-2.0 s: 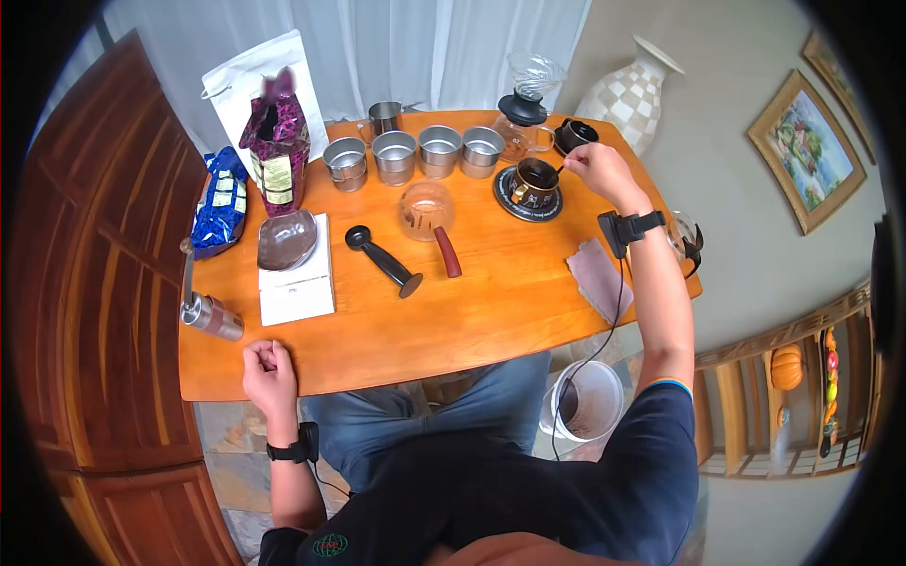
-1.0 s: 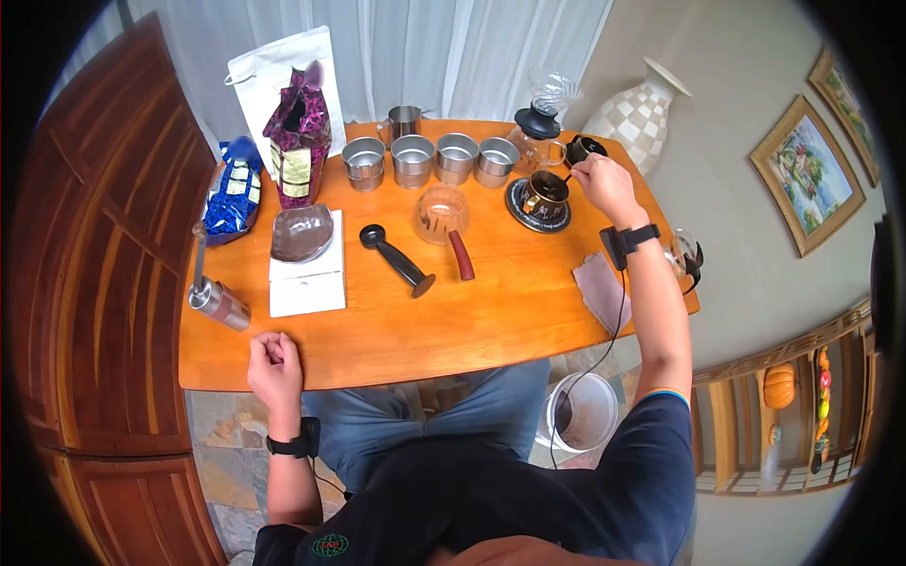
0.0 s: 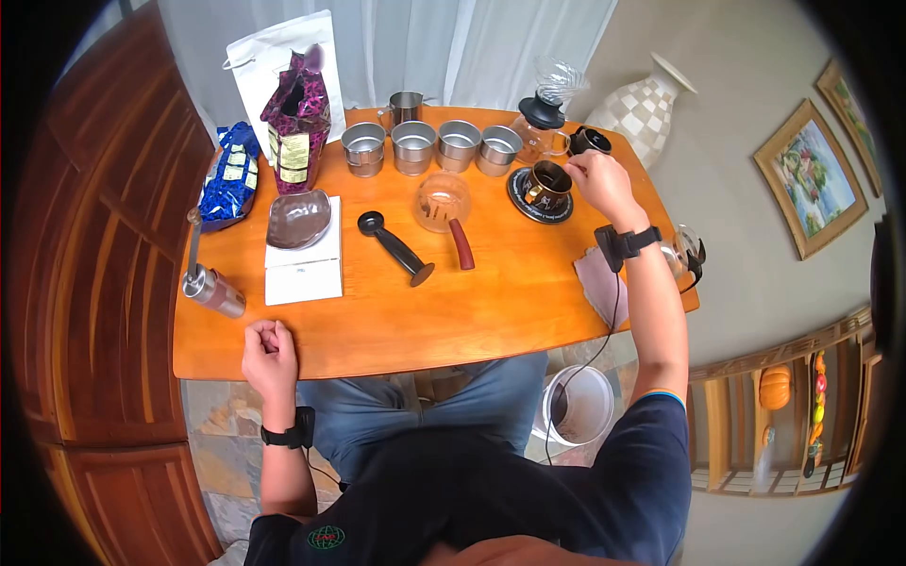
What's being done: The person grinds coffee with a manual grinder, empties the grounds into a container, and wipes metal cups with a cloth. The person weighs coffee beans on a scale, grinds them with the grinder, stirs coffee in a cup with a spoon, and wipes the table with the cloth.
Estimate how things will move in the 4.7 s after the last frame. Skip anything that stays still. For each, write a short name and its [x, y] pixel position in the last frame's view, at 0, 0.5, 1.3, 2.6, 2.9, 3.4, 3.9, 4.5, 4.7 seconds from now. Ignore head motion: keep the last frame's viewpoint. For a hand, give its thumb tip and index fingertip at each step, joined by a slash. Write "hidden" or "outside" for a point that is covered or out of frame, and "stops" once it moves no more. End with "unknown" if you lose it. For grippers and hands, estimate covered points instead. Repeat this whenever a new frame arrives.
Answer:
right hand: [569, 167]/[573, 166] [579, 163]/[579, 161] [581, 165]/[582, 163] [573, 157]/[575, 155] [586, 168]/[588, 167] [569, 158]/[571, 156] [586, 171]/[587, 167] [583, 164]/[583, 161] [587, 171]/[588, 168]

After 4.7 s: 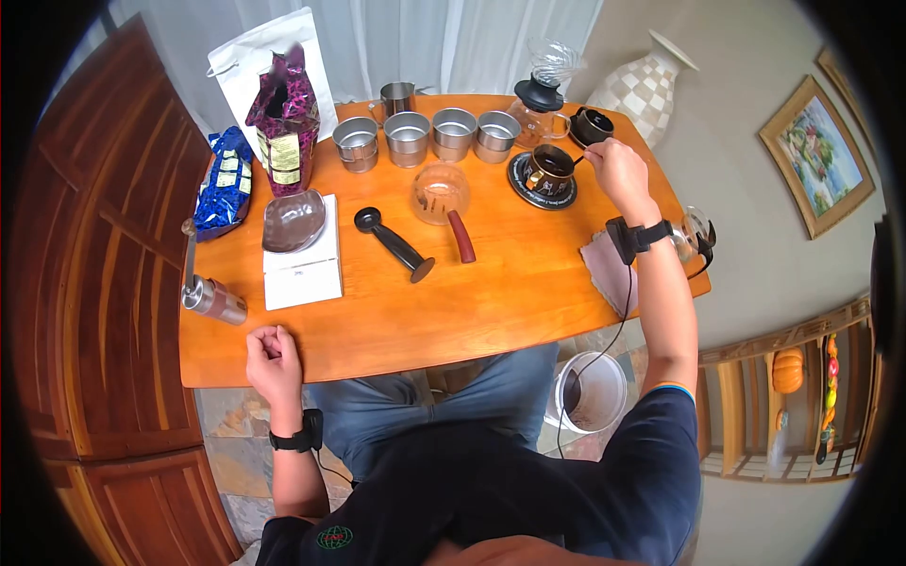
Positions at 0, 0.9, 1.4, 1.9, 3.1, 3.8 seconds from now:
small dark spoon: [576, 163] [571, 163] [555, 146] [571, 156] [561, 148] [557, 148]
right hand: [589, 154]/[590, 150] [582, 159]/[582, 155] [567, 140]/[567, 139] [579, 152]/[579, 148] [573, 144]/[574, 141] [568, 146]/[569, 142]

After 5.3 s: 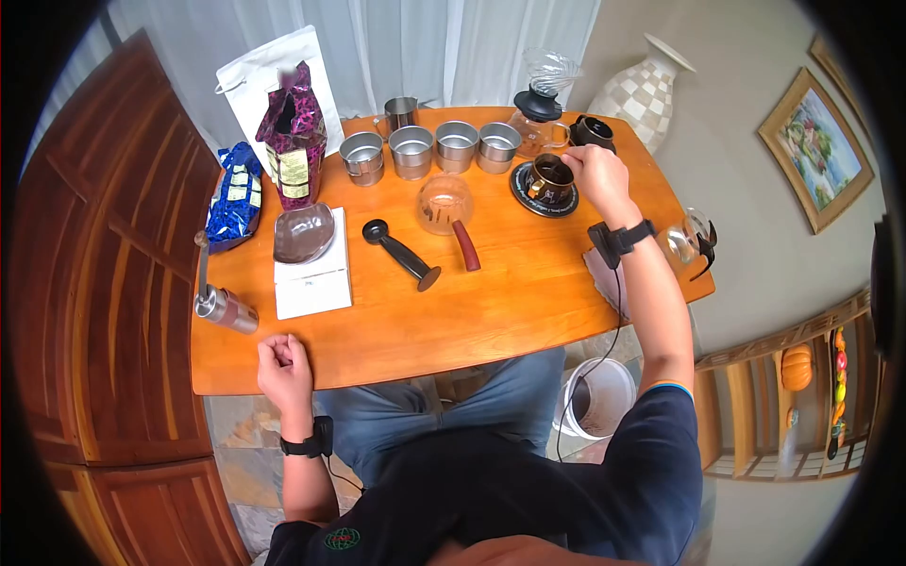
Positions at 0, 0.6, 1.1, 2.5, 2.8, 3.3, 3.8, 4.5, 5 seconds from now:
small dark spoon: [559, 161] [575, 173] [565, 162] [574, 174] [566, 170] [571, 164] [564, 171] [574, 176] [562, 167]
right hand: [568, 157]/[570, 157] [590, 166]/[593, 165] [578, 157]/[580, 157] [586, 171]/[588, 168] [576, 168]/[579, 168] [583, 164]/[586, 165] [574, 170]/[576, 168] [589, 175]/[587, 172] [571, 164]/[573, 166]

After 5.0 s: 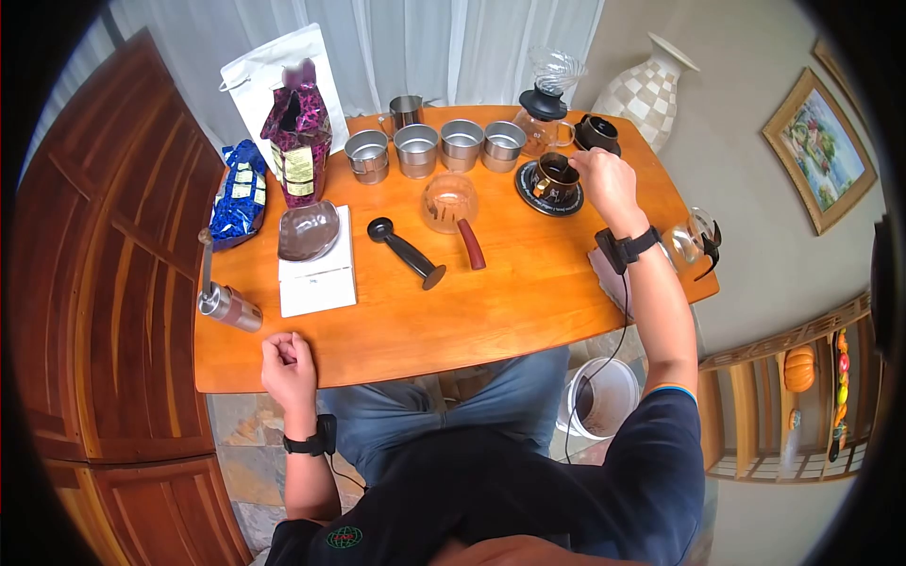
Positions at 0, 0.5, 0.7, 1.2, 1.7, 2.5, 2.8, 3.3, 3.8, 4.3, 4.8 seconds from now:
right hand: [577, 163]/[579, 165] [575, 159]/[576, 159] [586, 165]/[585, 165] [577, 164]/[577, 163] [588, 159]/[589, 160] [587, 156]/[588, 155] [591, 167]/[592, 165] [586, 159]/[587, 157] [586, 164]/[590, 165] [598, 163]/[596, 166] [639, 262]/[636, 273]

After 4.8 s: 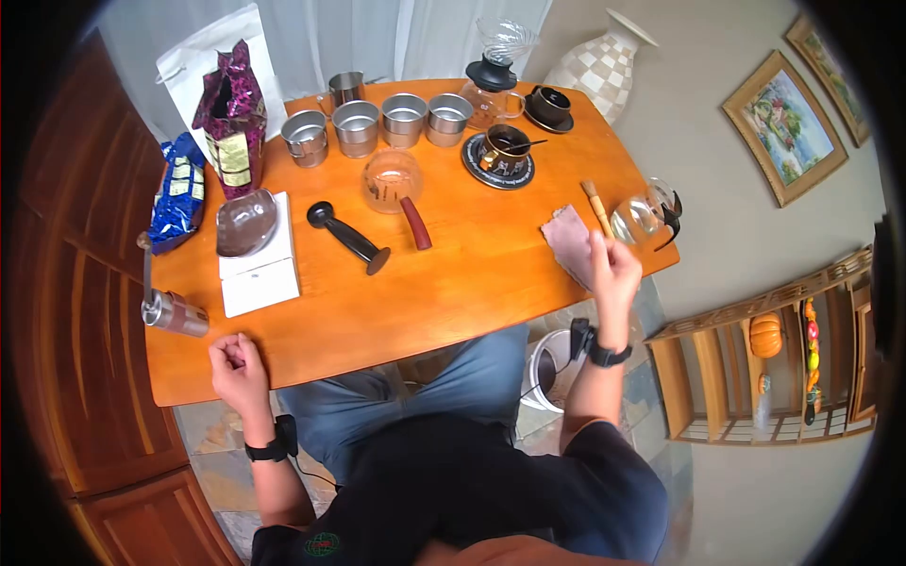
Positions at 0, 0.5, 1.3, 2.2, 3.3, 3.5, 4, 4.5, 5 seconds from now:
pink cloth: [569, 245] [579, 245] [502, 231] [474, 226] [492, 217] [492, 218] [495, 217] [462, 198] [451, 207]
right hand: [597, 234]/[593, 246] [549, 261]/[579, 237] [486, 260]/[491, 227] [473, 249]/[479, 216] [491, 228]/[493, 207] [493, 219]/[497, 209] [491, 237]/[487, 216] [461, 221]/[457, 196] [456, 226]/[442, 206]

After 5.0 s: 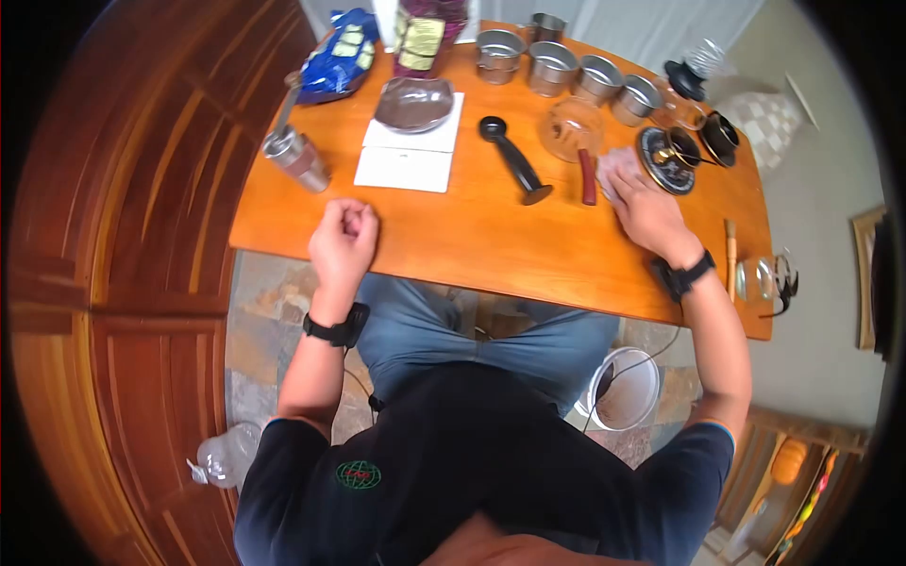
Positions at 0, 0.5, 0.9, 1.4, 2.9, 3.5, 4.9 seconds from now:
pink cloth: [623, 180] [628, 220] [647, 224] [627, 184] [642, 245] [572, 271] [407, 255]
left hand: [367, 208]/[359, 211] [418, 168]/[407, 160] [471, 264]/[487, 200] [460, 273]/[478, 211] [305, 240]/[280, 197] [522, 280]/[533, 239] [429, 290]/[438, 247]
right hand: [617, 200]/[611, 176] [626, 247]/[620, 217] [639, 246]/[639, 217] [619, 203]/[615, 177] [629, 271]/[634, 238] [562, 305]/[557, 272] [604, 289]/[606, 274]

